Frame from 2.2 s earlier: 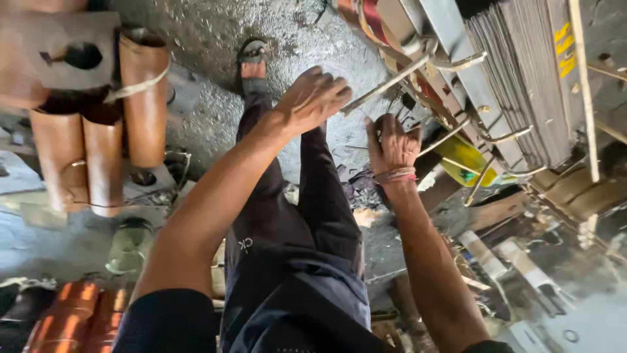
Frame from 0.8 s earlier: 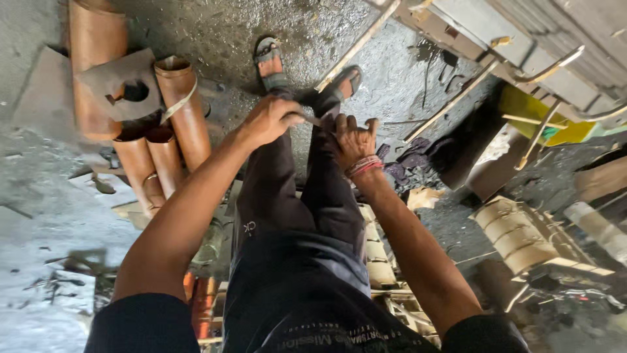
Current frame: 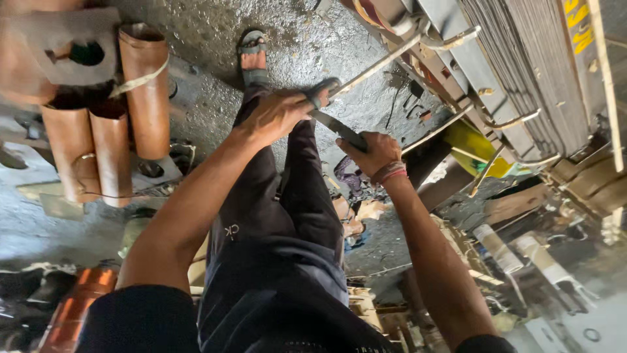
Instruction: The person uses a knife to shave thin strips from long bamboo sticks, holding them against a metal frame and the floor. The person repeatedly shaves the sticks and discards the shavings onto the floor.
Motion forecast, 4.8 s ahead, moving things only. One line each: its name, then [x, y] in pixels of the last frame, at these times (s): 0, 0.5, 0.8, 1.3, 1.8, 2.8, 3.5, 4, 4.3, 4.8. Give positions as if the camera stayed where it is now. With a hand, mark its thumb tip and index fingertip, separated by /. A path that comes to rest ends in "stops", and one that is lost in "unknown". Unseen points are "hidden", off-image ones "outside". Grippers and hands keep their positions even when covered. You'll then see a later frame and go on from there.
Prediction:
knife with dark handle: [338, 127] [339, 89] [337, 97] [339, 178] [307, 88] [388, 186] [398, 154] [394, 165] [365, 167] [397, 147]
left hand: [303, 115]/[311, 107] [321, 91]/[321, 96] [319, 94]/[317, 99] [355, 74]/[353, 79] [227, 121]/[218, 116] [390, 178]/[411, 163] [410, 168]/[406, 158] [406, 160]/[409, 151] [370, 166]/[362, 161] [386, 135]/[390, 133]
right hand: [336, 145]/[358, 153] [338, 88]/[383, 91] [336, 96]/[379, 105] [334, 186]/[337, 189] [312, 104]/[291, 111] [374, 189]/[375, 193] [381, 157]/[378, 154] [397, 155]/[398, 145] [362, 169]/[361, 162] [394, 160]/[397, 159]

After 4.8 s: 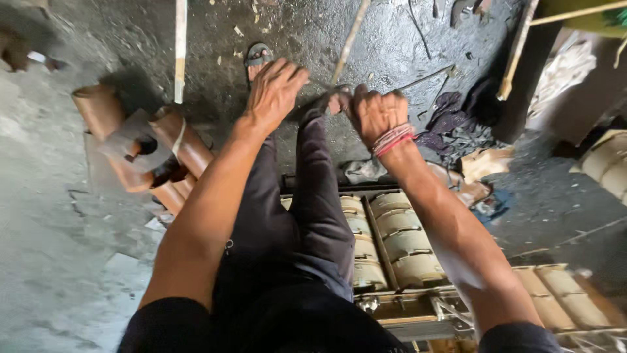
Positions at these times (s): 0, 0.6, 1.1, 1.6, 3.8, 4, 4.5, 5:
knife with dark handle: [338, 91] [331, 112] [340, 82] [346, 158] [341, 115] [328, 168] [366, 179] [370, 169]
left hand: [300, 91]/[306, 84] [311, 113]/[317, 108] [333, 114]/[337, 118] [321, 141]/[316, 141] [303, 119]/[309, 114] [309, 152]/[308, 149] [332, 110]/[331, 106] [305, 183]/[312, 169]
right hand: [348, 108]/[363, 102] [328, 121]/[360, 127] [329, 102]/[363, 94] [347, 169]/[371, 162] [340, 134]/[365, 143] [334, 163]/[354, 166] [375, 193]/[369, 214] [381, 184]/[373, 194]

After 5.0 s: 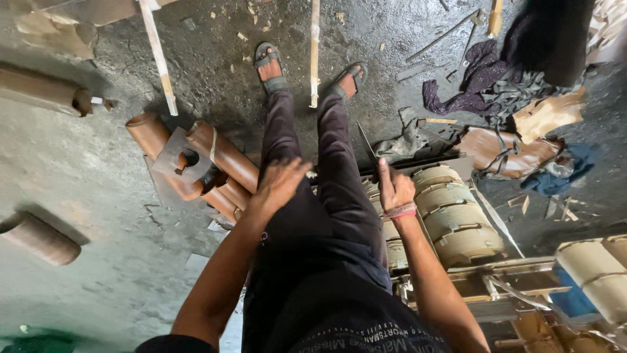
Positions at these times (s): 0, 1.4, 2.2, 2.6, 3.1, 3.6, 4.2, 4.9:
knife with dark handle: [370, 147] [382, 153] [411, 162] [489, 67] [501, 26] [462, 68] [473, 24] [459, 172]
left hand: [304, 170]/[309, 156] [311, 86]/[326, 89] [299, 44]/[294, 36] [467, 45]/[476, 28] [509, 10]/[500, 3] [492, 33]/[487, 28] [531, 10]/[529, 7] [450, 14]/[450, 30]
right hand: [381, 161]/[379, 173] [395, 168]/[399, 177] [417, 178]/[411, 178] [502, 71]/[486, 96] [492, 36]/[490, 38] [452, 66]/[448, 65] [424, 47]/[434, 41] [474, 176]/[452, 186]

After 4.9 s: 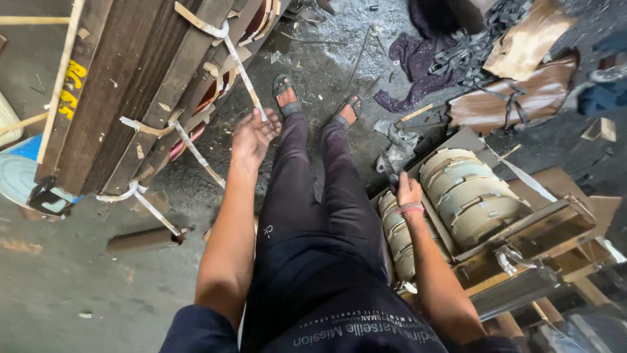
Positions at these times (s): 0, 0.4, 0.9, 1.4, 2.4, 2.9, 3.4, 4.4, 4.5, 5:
knife with dark handle: [392, 173] [385, 188] [402, 205] [417, 213] [377, 260] [413, 293] [509, 291] outside outside outside
left hand: [255, 111]/[269, 113] [245, 107]/[260, 110] [258, 109]/[258, 108] [266, 110]/[266, 108] [400, 91]/[395, 82] [430, 149]/[426, 140] [474, 72]/[469, 62] outside outside outside
right hand: [401, 171]/[398, 185] [393, 189]/[395, 200] [416, 208]/[417, 207] [428, 228]/[404, 237] [374, 277]/[343, 263] [409, 298]/[393, 277] [503, 277]/[486, 277] outside outside outside

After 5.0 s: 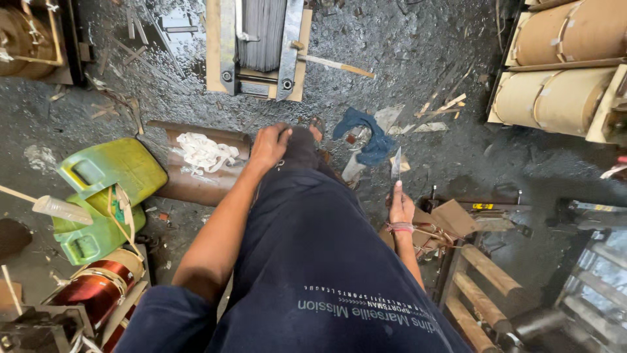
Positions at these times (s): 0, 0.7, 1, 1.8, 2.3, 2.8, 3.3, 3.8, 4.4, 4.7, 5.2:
knife with dark handle: [396, 172] [390, 59] [374, 68] [391, 103] [368, 73] [405, 88] [446, 72] [365, 62] [438, 42] [453, 55] [452, 40]
left hand: [288, 131]/[287, 128] [367, 58]/[368, 42] [356, 69]/[358, 69] [375, 93]/[364, 91] [359, 94]/[359, 95] [384, 88]/[379, 90] [408, 74]/[414, 76] [357, 79]/[351, 78] [364, 78]/[366, 74] [351, 80]/[358, 83] [347, 58]/[337, 60]
right hand: [399, 184]/[387, 199] [403, 52]/[411, 73] [381, 61]/[388, 72] [390, 93]/[384, 86] [377, 93]/[381, 83] [398, 97]/[404, 87] [445, 80]/[455, 83] [374, 63]/[370, 49] [440, 36]/[458, 36] [461, 47]/[483, 56] [459, 45]/[466, 43]

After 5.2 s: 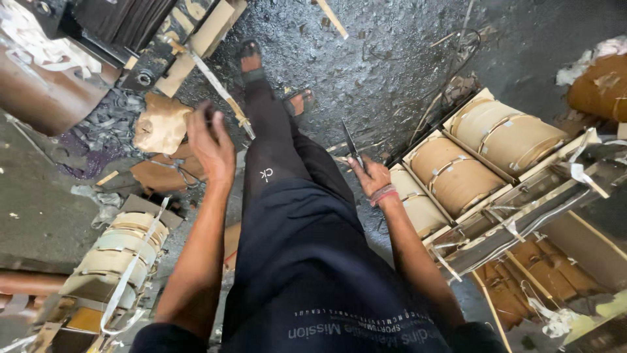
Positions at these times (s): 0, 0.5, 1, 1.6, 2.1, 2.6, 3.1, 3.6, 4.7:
knife with dark handle: [352, 147] [368, 22] [365, 28] [357, 66] [359, 85] [348, 36] [354, 27] [372, 32] [396, 55]
left hand: [226, 112]/[217, 103] [335, 32]/[335, 23] [354, 21]/[349, 22] [349, 52]/[345, 54] [352, 78]/[341, 89] [336, 48]/[334, 41] [335, 39]/[328, 39] [348, 61]/[348, 57] [360, 72]/[360, 62]
right hand: [350, 159]/[361, 155] [378, 23]/[385, 53] [366, 22]/[367, 36] [349, 52]/[356, 57] [356, 77]/[363, 77] [341, 48]/[345, 37] [367, 30]/[367, 4] [369, 25]/[398, 14] [386, 42]/[394, 24]

